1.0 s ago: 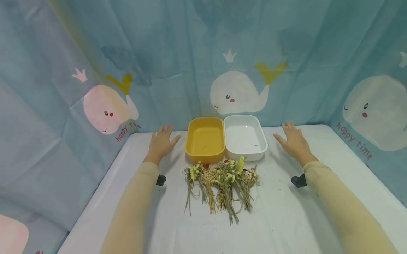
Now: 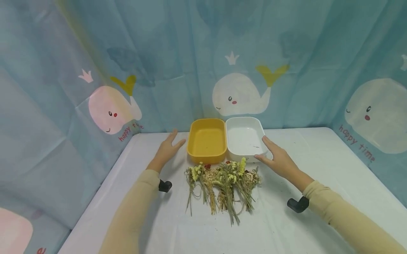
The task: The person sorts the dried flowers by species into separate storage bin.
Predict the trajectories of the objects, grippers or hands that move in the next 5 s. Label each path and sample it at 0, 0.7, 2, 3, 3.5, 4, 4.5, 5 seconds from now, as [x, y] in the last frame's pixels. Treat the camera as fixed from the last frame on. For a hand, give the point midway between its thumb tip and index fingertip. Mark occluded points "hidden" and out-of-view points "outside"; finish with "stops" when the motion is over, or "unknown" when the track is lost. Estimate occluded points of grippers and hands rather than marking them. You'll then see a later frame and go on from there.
dried pale yellow flower sprig with green stems: [228, 193] [228, 193] [228, 193] [228, 194] [229, 193] [228, 192] [231, 173] [235, 145]
left hand: [176, 135] [180, 139] [184, 146] stops
right hand: [257, 147] [239, 173] [228, 196] [224, 201] [225, 202] [225, 200] [229, 178] [233, 151]

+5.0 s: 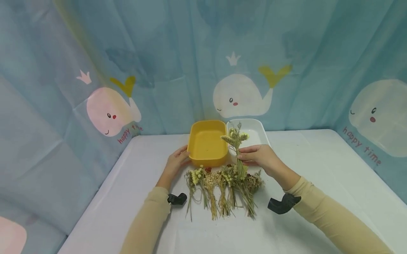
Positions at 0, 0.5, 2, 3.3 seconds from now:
dried pale yellow flower sprig with green stems: [237, 147] [240, 136] [238, 136] [240, 142]
right hand: [234, 154] [238, 143] [235, 140] [237, 145]

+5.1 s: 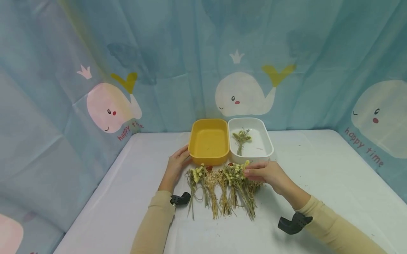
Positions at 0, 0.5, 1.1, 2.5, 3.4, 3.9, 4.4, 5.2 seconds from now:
dried bunch of small pale yellow flowers: [238, 183] [238, 183] [238, 183] [235, 187] [240, 171] [244, 153] [246, 142] [247, 131]
right hand: [241, 171] [240, 180] [238, 187] [232, 195] [237, 178] [242, 161] [244, 147] [245, 135]

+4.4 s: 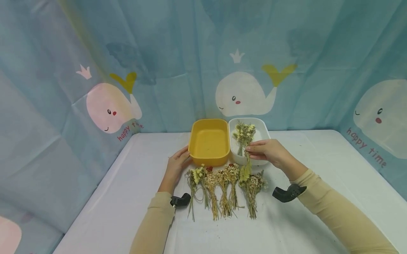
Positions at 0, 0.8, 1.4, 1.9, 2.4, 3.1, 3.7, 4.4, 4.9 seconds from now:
dried bunch of small pale yellow flowers: [246, 143] [248, 131] [245, 132] [244, 133] [241, 137] [241, 140] stops
right hand: [244, 148] [246, 136] [243, 134] [240, 136] [238, 140] [237, 144] [241, 142] [246, 154] [249, 166]

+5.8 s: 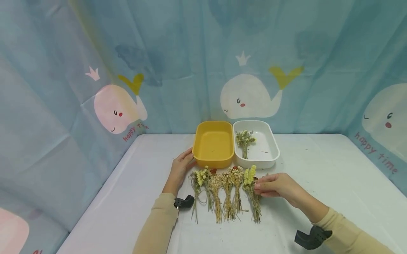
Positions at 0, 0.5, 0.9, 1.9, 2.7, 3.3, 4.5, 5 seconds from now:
dried bunch of bright yellow flowers: [251, 187] [251, 187] [251, 187] [248, 188] [254, 162] [256, 145] [256, 135] [255, 137]
right hand: [252, 187] [250, 193] [249, 195] [244, 198] [249, 171] [253, 151] [253, 138] [251, 140]

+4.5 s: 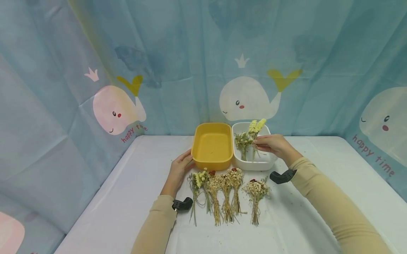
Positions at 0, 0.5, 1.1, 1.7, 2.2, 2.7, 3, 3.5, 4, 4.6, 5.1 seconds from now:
dried bunch of bright yellow flowers: [254, 137] [253, 139] [251, 142] [251, 143] [252, 144] [254, 147] stops
right hand: [252, 140] [250, 142] [248, 146] [246, 148] [247, 150] [252, 148] [252, 147] [253, 159] [255, 174] [259, 189] [259, 200]

